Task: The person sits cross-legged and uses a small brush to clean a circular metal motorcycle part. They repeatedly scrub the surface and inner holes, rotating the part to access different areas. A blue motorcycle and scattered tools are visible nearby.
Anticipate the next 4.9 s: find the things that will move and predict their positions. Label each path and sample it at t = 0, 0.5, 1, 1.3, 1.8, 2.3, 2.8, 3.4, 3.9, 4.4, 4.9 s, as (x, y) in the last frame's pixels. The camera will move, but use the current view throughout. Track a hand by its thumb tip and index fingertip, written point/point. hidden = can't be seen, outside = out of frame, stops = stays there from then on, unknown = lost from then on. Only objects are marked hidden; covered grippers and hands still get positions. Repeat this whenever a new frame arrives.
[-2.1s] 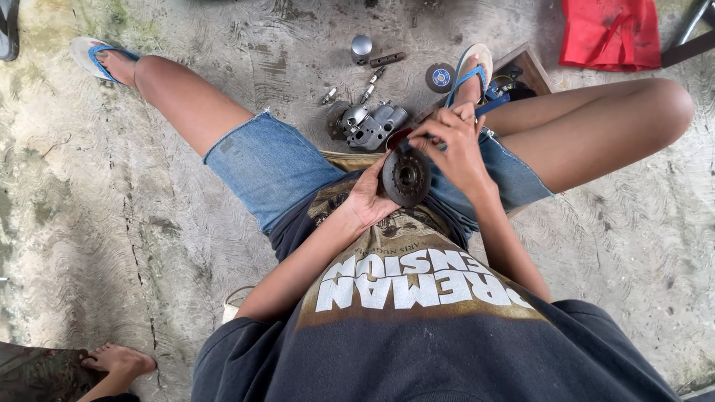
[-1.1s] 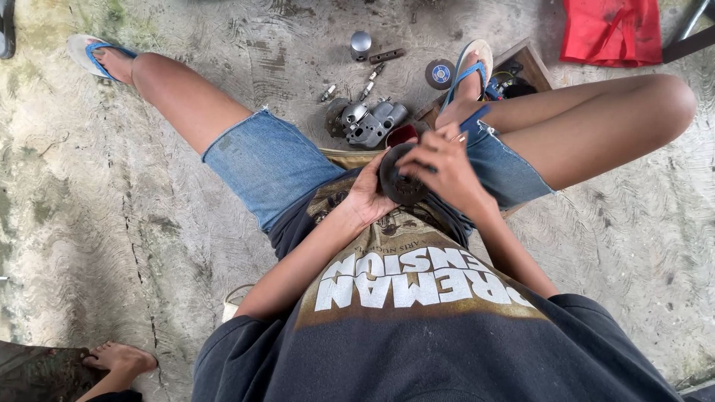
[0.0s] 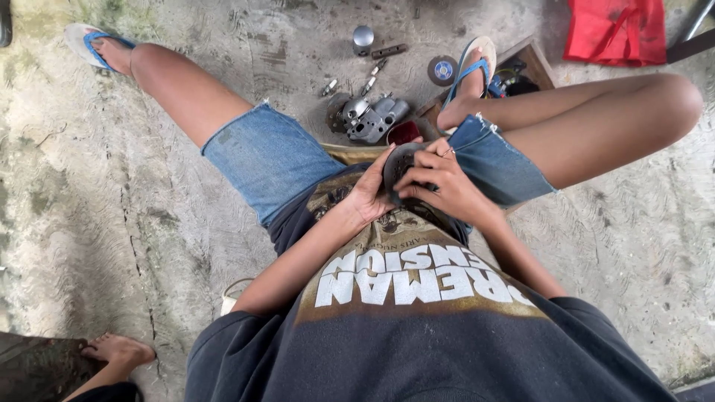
blue-handled small brush: (431, 164) (446, 161) (448, 154) (462, 156) (474, 137) (451, 160) (488, 134) (459, 150) (470, 135) (457, 148) (468, 131)
left hand: (395, 143)/(417, 141) (390, 151)/(408, 158) (393, 149)/(412, 156) (392, 152)/(410, 158) (393, 150)/(411, 155) (393, 149)/(411, 153) (394, 149)/(412, 153) (395, 148)/(412, 151) (392, 147)/(410, 149) stops
right hand: (399, 191)/(401, 186) (408, 202)/(412, 199) (405, 189)/(409, 185) (419, 189)/(425, 183) (417, 171)/(421, 165) (415, 195)/(420, 188) (435, 168)/(441, 164) (423, 187)/(427, 179) (420, 181)/(425, 174) (423, 186)/(428, 181) (422, 173)/(427, 169)

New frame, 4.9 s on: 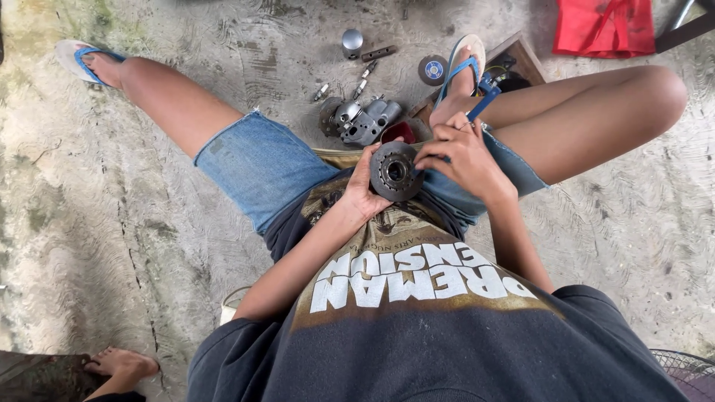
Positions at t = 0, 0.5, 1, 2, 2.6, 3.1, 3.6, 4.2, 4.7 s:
blue-handled small brush: (457, 128) (441, 142) (463, 117) (465, 109) (470, 135) (460, 132) (437, 114) (441, 116) (446, 115)
right hand: (413, 172)/(419, 167) (408, 184)/(413, 162) (424, 172)/(435, 158) (419, 155)/(432, 142) (426, 178)/(441, 167) (415, 171)/(430, 160) (395, 151)/(411, 139) (401, 147)/(419, 135) (404, 146)/(422, 135)

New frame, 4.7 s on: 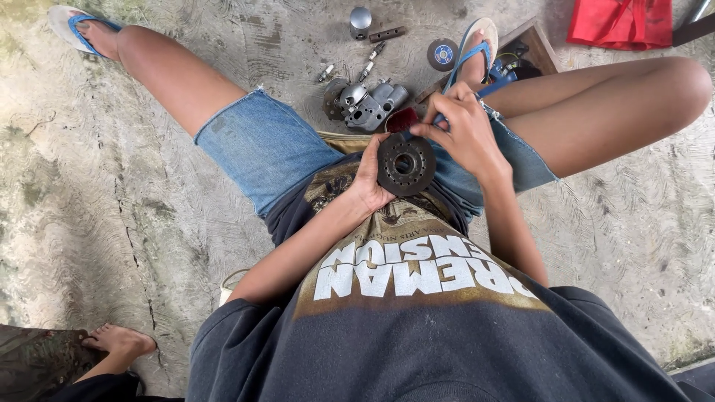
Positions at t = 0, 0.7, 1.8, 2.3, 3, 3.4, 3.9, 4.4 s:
blue-handled small brush: (457, 106) (456, 108) (463, 122) (471, 143) (467, 141) (464, 162) (466, 157) (475, 120)
right hand: (412, 137)/(431, 126) (407, 137)/(427, 127) (413, 146)/(424, 140) (421, 164)/(432, 158) (416, 150)/(429, 147) (420, 176)/(431, 169) (417, 171)/(429, 167) (435, 112)/(445, 114)

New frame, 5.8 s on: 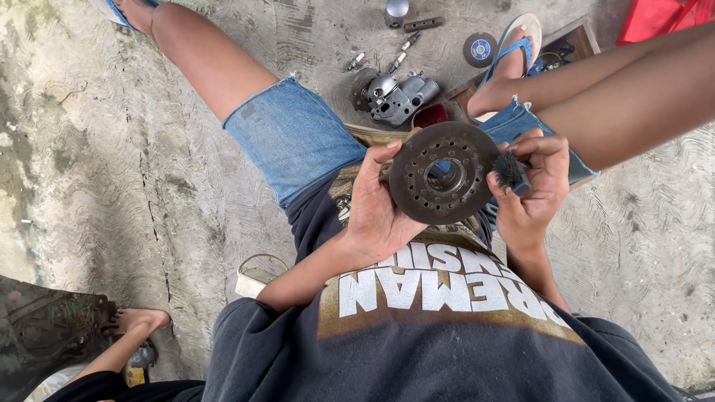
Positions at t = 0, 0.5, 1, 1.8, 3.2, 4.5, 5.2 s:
round dark metal clutch plate: (445, 173) (444, 177) (428, 176) (436, 180) (441, 190) (439, 187) (440, 183)
blue-handled small brush: (516, 170) (514, 175) (493, 175) (509, 147) (486, 147) (485, 146) (498, 138)
left hand: (400, 141)/(428, 127) (392, 140)/(435, 141) (383, 139)/(411, 134) (423, 124)/(449, 133) (434, 143)/(457, 154) (435, 147)/(449, 157) (434, 148)/(450, 156)
right hand: (492, 170)/(517, 151) (491, 176)/(514, 159) (472, 169)/(493, 157) (443, 179)/(460, 165) (423, 196)/(436, 181) (427, 195)/(442, 176) (431, 178)/(447, 162)

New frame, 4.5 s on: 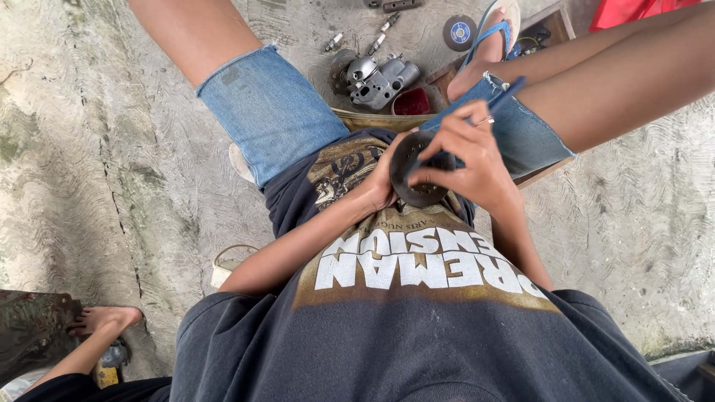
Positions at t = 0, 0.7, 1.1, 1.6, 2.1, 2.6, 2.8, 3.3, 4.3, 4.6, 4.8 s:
blue-handled small brush: (469, 123) (483, 113) (460, 124) (462, 127) (469, 117) (460, 122) (460, 118) (490, 119) (485, 123) (470, 121) (515, 104)
left hand: (417, 127)/(431, 137) (416, 128)/(431, 137) (416, 128)/(432, 136) (414, 131)/(430, 137) (412, 132)/(429, 137) (411, 130)/(427, 133) (410, 129)/(426, 131) (408, 128)/(424, 126) (408, 120)/(424, 112) stops
right hand: (410, 175)/(425, 155) (414, 157)/(431, 140) (410, 169)/(425, 150) (408, 169)/(423, 150) (417, 153)/(428, 138) (438, 137)/(441, 125) (445, 123)/(447, 113) (490, 124)/(483, 115) (419, 154)/(433, 134) (412, 156)/(426, 134) (446, 117)/(468, 102)

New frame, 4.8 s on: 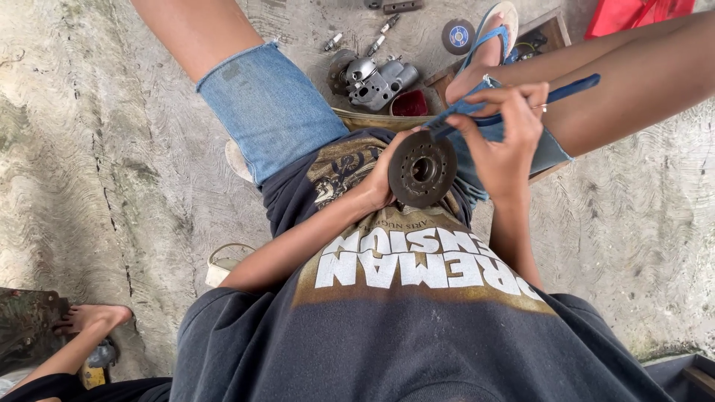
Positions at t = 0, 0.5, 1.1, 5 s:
round dark metal clutch plate: (422, 169) (416, 158) (409, 152) (420, 128)
blue-handled small brush: (514, 106) (491, 111) (453, 125) (466, 164)
right hand: (446, 117)/(468, 103) (438, 120)/(459, 103) (402, 152)/(413, 134) (456, 114)/(444, 112)

